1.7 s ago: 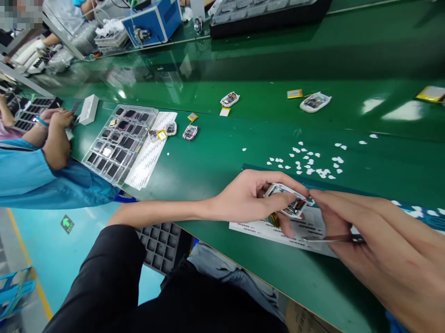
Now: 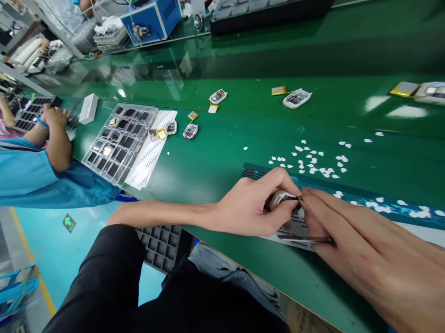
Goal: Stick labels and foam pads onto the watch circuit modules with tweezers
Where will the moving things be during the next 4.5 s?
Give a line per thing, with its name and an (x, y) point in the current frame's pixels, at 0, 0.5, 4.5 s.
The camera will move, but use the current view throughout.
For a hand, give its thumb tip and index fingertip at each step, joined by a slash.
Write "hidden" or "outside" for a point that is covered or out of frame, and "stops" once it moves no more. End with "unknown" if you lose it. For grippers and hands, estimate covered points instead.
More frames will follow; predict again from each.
metal tweezers: (313, 240) (339, 226) (375, 195)
white watch module with yellow battery: (284, 203) (283, 210) (262, 145)
left hand: (295, 205)/(294, 196) (296, 215)/(293, 203) (262, 143)/(267, 137)
right hand: (312, 222)/(312, 197) (305, 207)/(296, 202) (341, 190)/(319, 188)

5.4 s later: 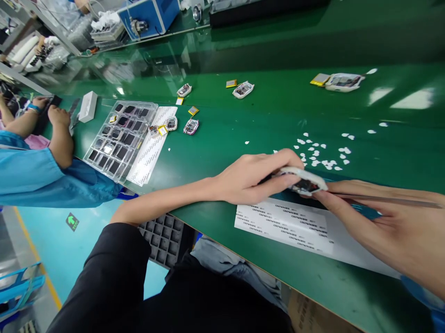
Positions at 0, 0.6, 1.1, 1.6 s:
metal tweezers: (386, 199) (346, 222) (362, 232) (380, 244)
white watch module with yellow battery: (303, 182) (291, 199) (311, 206) (279, 147)
left hand: (299, 180)/(296, 183) (288, 196)/(289, 197) (297, 184)/(309, 189) (281, 146)/(273, 152)
right hand: (325, 197)/(311, 201) (327, 208)/(300, 183) unknown

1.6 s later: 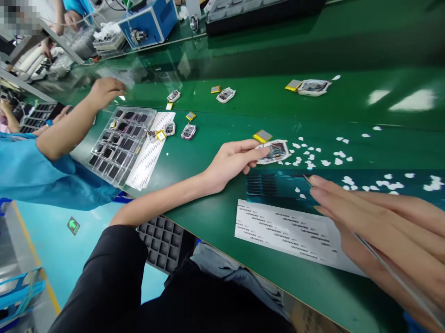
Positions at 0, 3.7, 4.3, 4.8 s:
metal tweezers: (372, 250) hidden hidden (311, 215)
blue film strip with black foam pads: (341, 185) hidden hidden (283, 220)

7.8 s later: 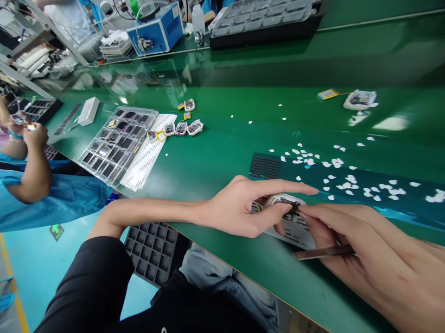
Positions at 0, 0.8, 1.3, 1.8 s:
metal tweezers: (327, 253) (352, 254) (338, 258) (324, 261)
left hand: (294, 206)/(319, 193) (309, 211)/(309, 217) (299, 212)/(308, 207) (294, 213)/(289, 202)
right hand: (319, 225)/(299, 200) (312, 222)/(317, 193) unknown

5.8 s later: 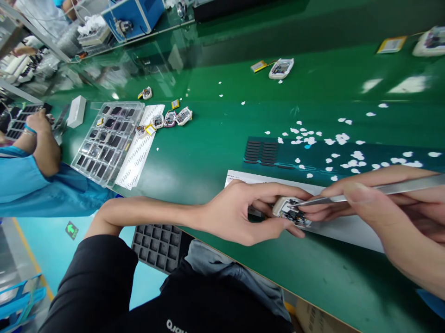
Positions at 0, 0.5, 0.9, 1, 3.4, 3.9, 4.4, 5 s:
metal tweezers: hidden hidden hidden (386, 159) hidden (320, 233) (328, 234) (340, 236)
white watch module with yellow battery: (292, 212) (290, 216) (248, 140) (248, 148) hidden hidden hidden (229, 118)
left hand: (291, 227)/(314, 201) (296, 215)/(314, 208) (261, 143)/(267, 132) (261, 140)/(263, 144) (284, 147)/(244, 155) (288, 151)/(247, 162) (298, 158)/(263, 155) (241, 128)/(240, 118)

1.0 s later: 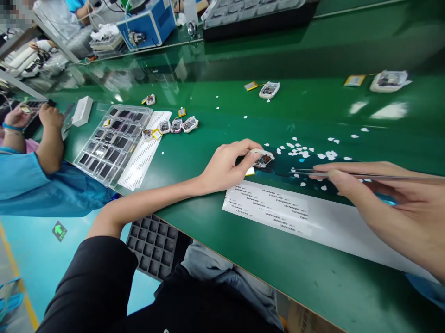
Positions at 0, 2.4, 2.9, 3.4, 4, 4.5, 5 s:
metal tweezers: (369, 176) hidden (314, 237) (321, 238) (332, 239) (355, 257) (370, 261)
white watch module with yellow battery: (260, 158) (250, 154) (250, 162) (257, 160) (243, 132) (263, 103) (266, 96)
white watch module with yellow battery: (269, 91) (269, 91) (269, 91) (269, 91) (269, 91) (269, 91) (221, 75)
left hand: (263, 152)/(264, 155) (284, 160)/(248, 164) (288, 163)/(250, 171) (298, 169)/(265, 165) (245, 139)/(244, 130) (245, 127)/(251, 116) (223, 94)/(228, 87)

